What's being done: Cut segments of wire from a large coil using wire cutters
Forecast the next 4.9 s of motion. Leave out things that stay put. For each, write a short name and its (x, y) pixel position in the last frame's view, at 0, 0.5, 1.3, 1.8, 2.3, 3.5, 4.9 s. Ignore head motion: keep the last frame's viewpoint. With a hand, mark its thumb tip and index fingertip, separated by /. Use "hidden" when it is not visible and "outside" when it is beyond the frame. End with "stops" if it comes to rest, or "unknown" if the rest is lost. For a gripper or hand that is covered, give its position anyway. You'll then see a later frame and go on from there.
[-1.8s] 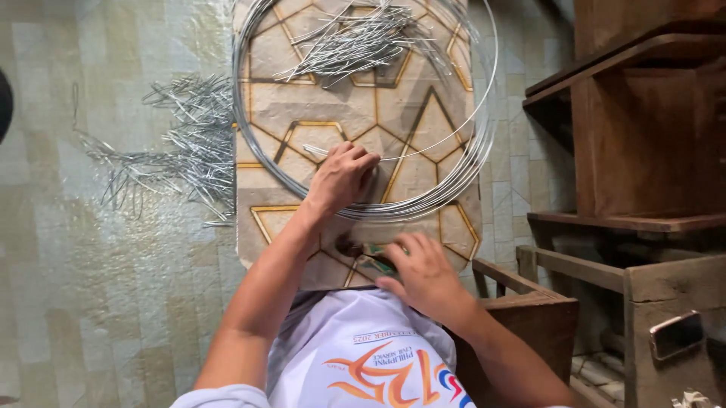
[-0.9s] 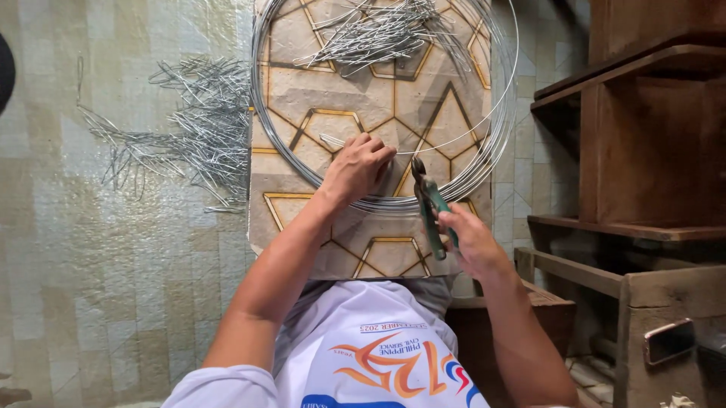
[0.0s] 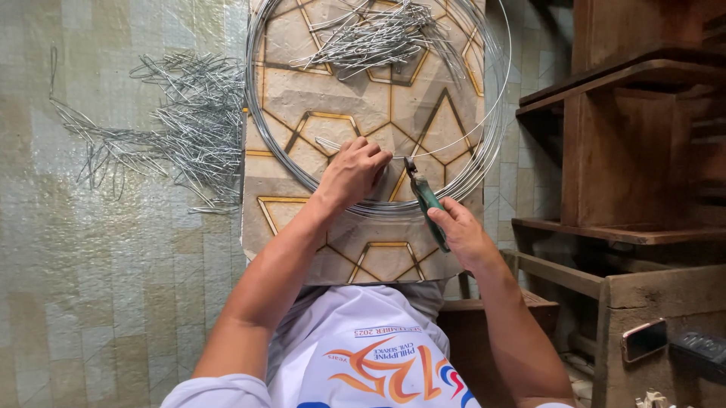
green-handled wire cutters: (425, 198) (424, 194) (429, 200) (412, 236) stops
large coil of silver wire: (374, 95) (375, 95) (380, 91) (385, 92) (387, 93) (387, 93) (387, 85)
small bunch of short wire segments: (355, 153) (355, 154) (354, 152) (352, 151) (283, 112) (327, 127) (327, 127)
left hand: (384, 168)/(383, 167) (382, 172)/(382, 169) (383, 168)/(381, 168) (386, 166)/(383, 170) (293, 129)/(302, 126) (393, 163)/(397, 159) (394, 174)/(390, 165)
right hand: (430, 209)/(432, 218) (427, 214)/(432, 218) (431, 223)/(438, 221) (439, 179)/(440, 177) (441, 147)/(440, 152) (398, 158)/(402, 158) (383, 165)/(393, 160)

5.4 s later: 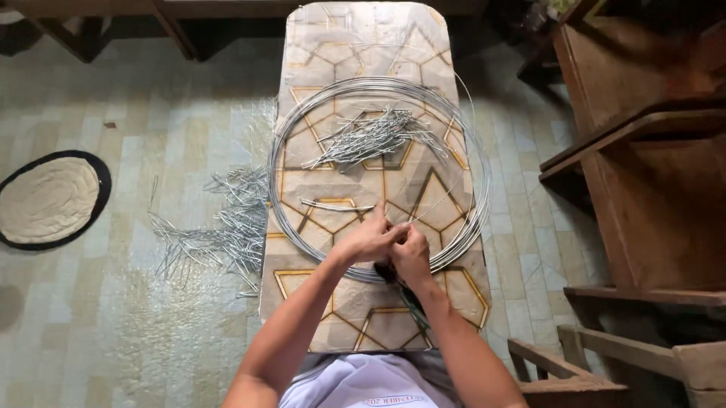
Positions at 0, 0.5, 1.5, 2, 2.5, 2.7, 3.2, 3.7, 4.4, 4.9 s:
large coil of silver wire: (379, 179) (375, 179) (369, 174) (372, 178) (369, 177) (364, 177) (364, 179) (368, 176) (367, 173) (361, 174)
short wire segment: hidden hidden (410, 206) (409, 220) (403, 222) (397, 222) (409, 221) (411, 222) (410, 222) (400, 222)
left hand: (410, 229)/(382, 207) (411, 232)/(393, 216) (388, 234)/(375, 233) (382, 233)/(372, 232) (385, 238)/(377, 227) (374, 235)/(379, 229) (406, 235)/(391, 234) (397, 236)/(387, 236) (396, 235)/(386, 235) (377, 213)/(383, 222)
right hand: (384, 232)/(391, 235) (393, 249)/(397, 246) (422, 224)/(424, 212) (432, 227)/(441, 215) (423, 210)/(427, 207) (427, 210)/(430, 208) (430, 210)/(434, 210) (436, 211)/(438, 211) (430, 211)/(434, 210) (430, 212)/(433, 206)

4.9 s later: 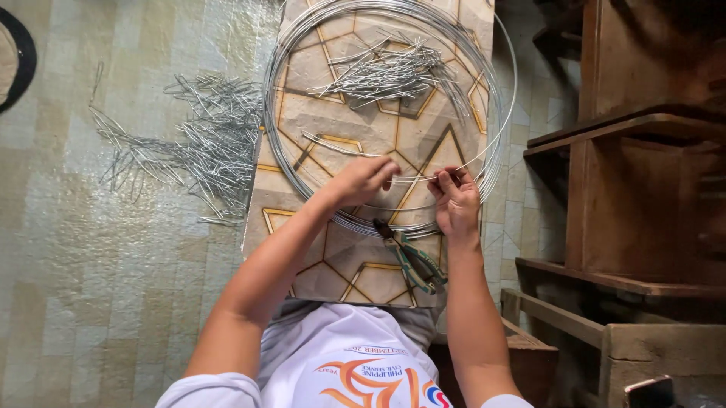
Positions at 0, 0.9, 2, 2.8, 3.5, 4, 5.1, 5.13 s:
left hand: (397, 166)/(397, 176) (398, 189)/(397, 185) (406, 184)/(401, 183) (392, 182)/(396, 171) (386, 175)/(387, 168) (398, 175)/(390, 192) (390, 188)/(384, 192) (396, 188)/(388, 191)

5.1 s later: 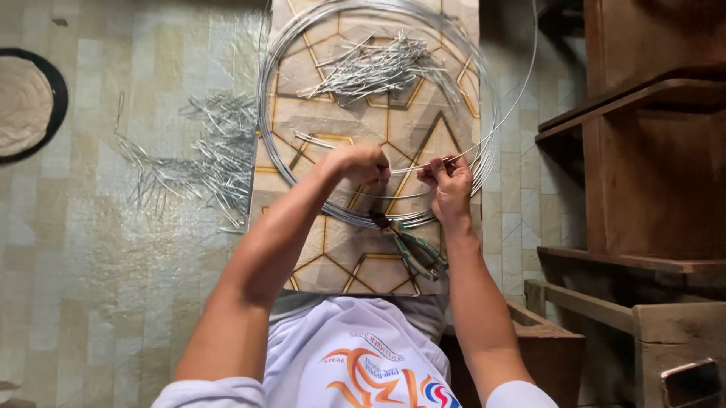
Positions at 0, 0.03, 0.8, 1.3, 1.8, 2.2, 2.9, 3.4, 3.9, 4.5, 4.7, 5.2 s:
green-handled wire cutters: (407, 243) (407, 243) (407, 243) (407, 243) (407, 243) (407, 243) (400, 236) (400, 245) (419, 225) stops
large coil of silver wire: (377, 112) (377, 112) (378, 112) (378, 111) (376, 111) (374, 114) (372, 115) (370, 119) (364, 117) (357, 119) (360, 119) (367, 120)
short wire segment: (405, 170) (405, 170) (411, 168) (414, 164) (415, 163) (403, 165) (357, 175) (353, 179) stops
left hand: (382, 177)/(378, 183) (388, 177)/(381, 181) (394, 182)/(401, 177) (396, 178)/(402, 176) (409, 172)/(407, 173) (397, 172)/(397, 172) (375, 181)/(375, 177) (373, 183)/(371, 180) (369, 179)/(362, 182) stops
right hand: (436, 158)/(441, 159) (435, 157)/(441, 158) (424, 160)/(432, 159) (425, 159)/(431, 160) (423, 160)/(431, 162) (434, 154)/(437, 156) (393, 242)/(410, 222) (399, 264)/(406, 251) (418, 235)/(417, 241) (414, 231)/(412, 234) (413, 229)/(411, 233) (411, 239)/(418, 212)

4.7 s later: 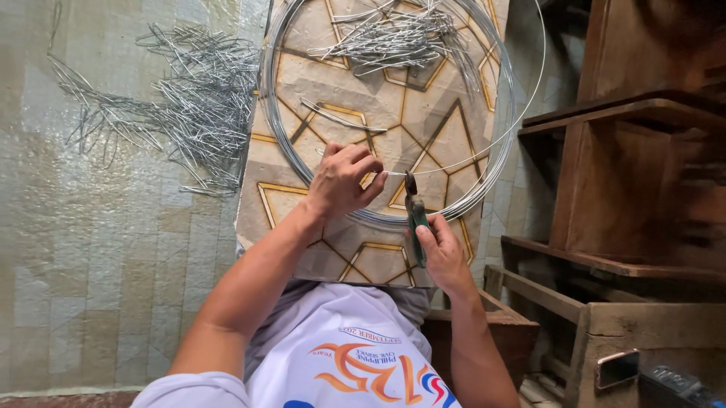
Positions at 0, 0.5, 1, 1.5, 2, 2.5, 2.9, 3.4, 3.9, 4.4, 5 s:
large coil of silver wire: (386, 100) (393, 102) (386, 100) (386, 100) (388, 99) (399, 95) (400, 93) (397, 89) (399, 90) (396, 91) (393, 93)
left hand: (385, 171)/(379, 173) (388, 172)/(381, 174) (387, 173)/(380, 175) (388, 174)/(384, 173) (390, 174)/(389, 174) (407, 179)/(409, 162) (426, 171)/(417, 175) (419, 174)/(412, 175) (424, 172)/(430, 171) (425, 171)/(422, 185) (426, 176)/(416, 196)
right hand: (420, 225)/(414, 227) (415, 234)/(424, 206) (404, 237)/(416, 224) (413, 232)/(415, 224) (408, 237)/(421, 233) (395, 231)/(412, 239) (400, 231)/(415, 243) (397, 231)/(413, 238) (403, 226)/(418, 238) (402, 232)/(415, 247) (410, 231)/(421, 245)

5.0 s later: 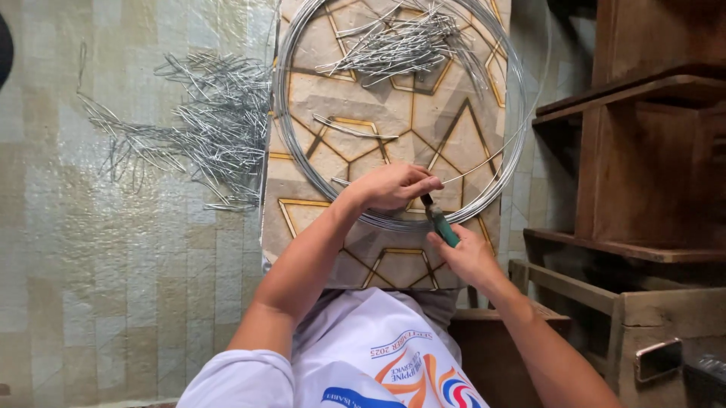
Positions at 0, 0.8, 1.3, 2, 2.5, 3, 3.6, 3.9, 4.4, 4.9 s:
green-handled wire cutters: (439, 221) (435, 220) (433, 217) (435, 242) (424, 248) stops
large coil of silver wire: (399, 104) (408, 103) (411, 112) (411, 109) (420, 109) (410, 106) (408, 106) (408, 104) (406, 105) (403, 109)
small bunch of short wire segments: (355, 133) (355, 133) (355, 133) (355, 133) (355, 133) (355, 133) (354, 139) (370, 146) (393, 153) (428, 161)
short wire segment: (377, 188) (377, 184) (376, 187) (370, 189) (375, 185) (439, 106) (424, 95) stops
left hand: (438, 182)/(430, 202) (440, 180)/(436, 186) (436, 178)/(438, 185) (429, 168)/(432, 185) (434, 172)/(434, 191) (478, 119)/(455, 126) (350, 137)/(350, 132) (389, 139)/(394, 135) (393, 156)/(401, 145) (405, 170)/(414, 161)
right hand: (427, 236)/(439, 249) (419, 239)/(437, 249) (417, 239)/(434, 247) (434, 262)/(453, 240) (469, 175)/(462, 184) (471, 156)/(467, 158) (461, 165)/(459, 169) (458, 163)/(455, 166) (444, 162)/(446, 168) (438, 165)/(438, 171)

